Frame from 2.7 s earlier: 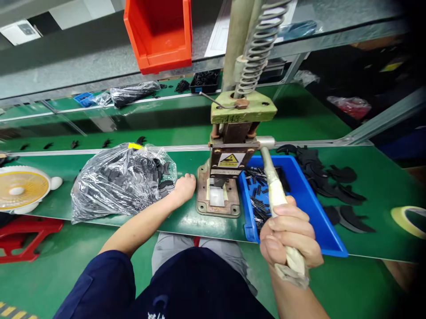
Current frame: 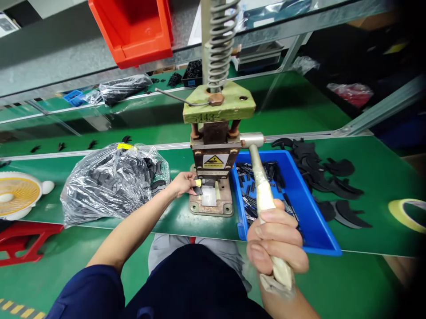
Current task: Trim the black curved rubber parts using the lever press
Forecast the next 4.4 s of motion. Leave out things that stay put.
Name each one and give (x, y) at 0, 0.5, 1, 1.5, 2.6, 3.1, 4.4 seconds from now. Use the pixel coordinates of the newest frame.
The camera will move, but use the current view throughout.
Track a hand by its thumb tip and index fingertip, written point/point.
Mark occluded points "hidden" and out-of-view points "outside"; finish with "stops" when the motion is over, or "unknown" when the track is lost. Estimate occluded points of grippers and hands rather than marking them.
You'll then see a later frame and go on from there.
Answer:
tape-wrapped press lever: hidden (266, 198) (266, 197) (264, 196) (265, 196) (270, 192) (352, 168)
black curved rubber part: (198, 190) (198, 186) (198, 186) (198, 186) (198, 186) (200, 190) (183, 210)
black curved rubber part: hidden hidden (168, 182) (174, 172) (207, 183) (208, 181) (186, 215)
left hand: (204, 184)/(199, 182) (159, 184)/(159, 181) (167, 190)/(170, 191) (175, 178)/(174, 174) (208, 183)/(204, 177) (202, 187)/(197, 183) (181, 216)/(186, 213)

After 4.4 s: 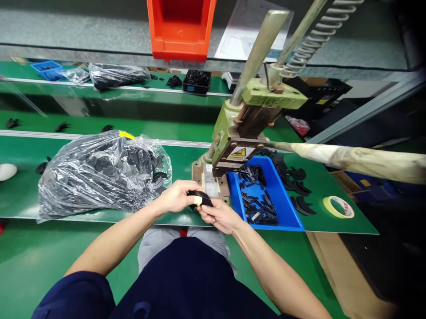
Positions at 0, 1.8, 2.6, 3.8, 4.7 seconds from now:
black curved rubber part: (201, 197) (149, 127) (163, 124) stops
small black plastic clip: hidden hidden (222, 201) (215, 216) (221, 218)
left hand: (203, 200)/(206, 198) (149, 133)/(148, 132) (218, 202)/(221, 194) (210, 217)/(213, 214) (215, 216)/(222, 216)
right hand: (201, 207)/(199, 210) (248, 186)/(249, 189) (220, 205)/(217, 203) (215, 219)/(214, 217) (222, 213)/(213, 215)

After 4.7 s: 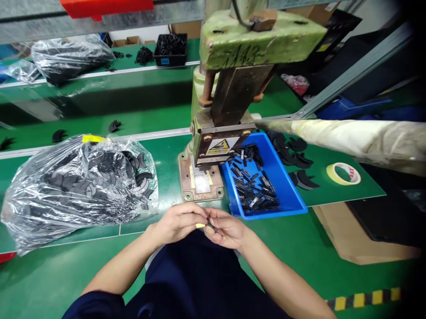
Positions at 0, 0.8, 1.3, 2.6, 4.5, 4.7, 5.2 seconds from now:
tape-wrapped press lever: (339, 137) (339, 137) (318, 162) (269, 182) stops
black curved rubber part: hidden hidden hidden (138, 170) (187, 178) (188, 179) (189, 176)
small black plastic clip: (210, 225) (198, 171) (198, 170) hidden hidden hidden hidden
left hand: (201, 226)/(210, 224) (193, 176)/(197, 174) (193, 178)/(199, 176) (150, 175)/(144, 172) (193, 176)/(189, 173) (193, 175)/(187, 173) (179, 169)/(179, 169)
right hand: (210, 219)/(203, 218) (301, 190)/(288, 189) (377, 282)/(338, 239) (266, 228)/(276, 240) (261, 225)/(274, 238) (265, 223)/(276, 238) (272, 228)/(278, 239)

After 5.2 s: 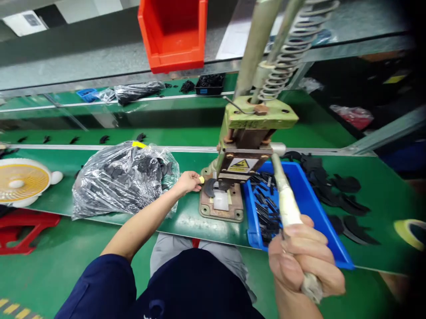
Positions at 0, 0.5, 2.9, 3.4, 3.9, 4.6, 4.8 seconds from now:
tape-wrapped press lever: (289, 206) (289, 207) hidden hidden hidden (329, 169) (329, 169)
black curved rubber part: (208, 187) (208, 187) (208, 187) (215, 193) (211, 193) (203, 216) (203, 226)
black curved rubber part: hidden (169, 165) hidden (222, 184) (216, 185) (206, 222) (206, 232)
left hand: (202, 181)/(201, 180) (169, 169)/(170, 166) unknown

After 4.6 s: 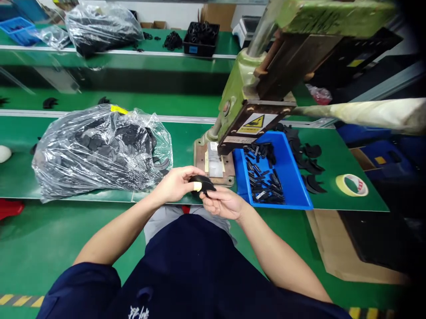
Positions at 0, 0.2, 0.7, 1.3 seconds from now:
black curved rubber part: (203, 183) (204, 192) (208, 199) (203, 205)
black curved rubber part: (208, 187) (208, 196) hidden hidden
left hand: (203, 187)/(206, 178) (203, 193)/(209, 188) (199, 200)/(208, 200) (196, 205)/(208, 204)
right hand: (206, 193)/(201, 197) (204, 201)/(198, 204) (213, 198)/(205, 194) (210, 203)/(204, 206)

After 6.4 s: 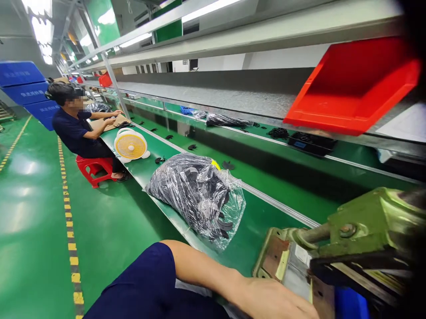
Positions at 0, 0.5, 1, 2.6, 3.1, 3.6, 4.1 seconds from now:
black curved rubber part: hidden hidden hidden hidden hidden (232, 224) (258, 231)
small black plastic clip: hidden outside outside (306, 265) hidden hidden hidden
left hand: outside outside outside (288, 258)/(303, 269) (263, 241)/(271, 243) (228, 222)/(230, 221) (252, 234)/(253, 231)

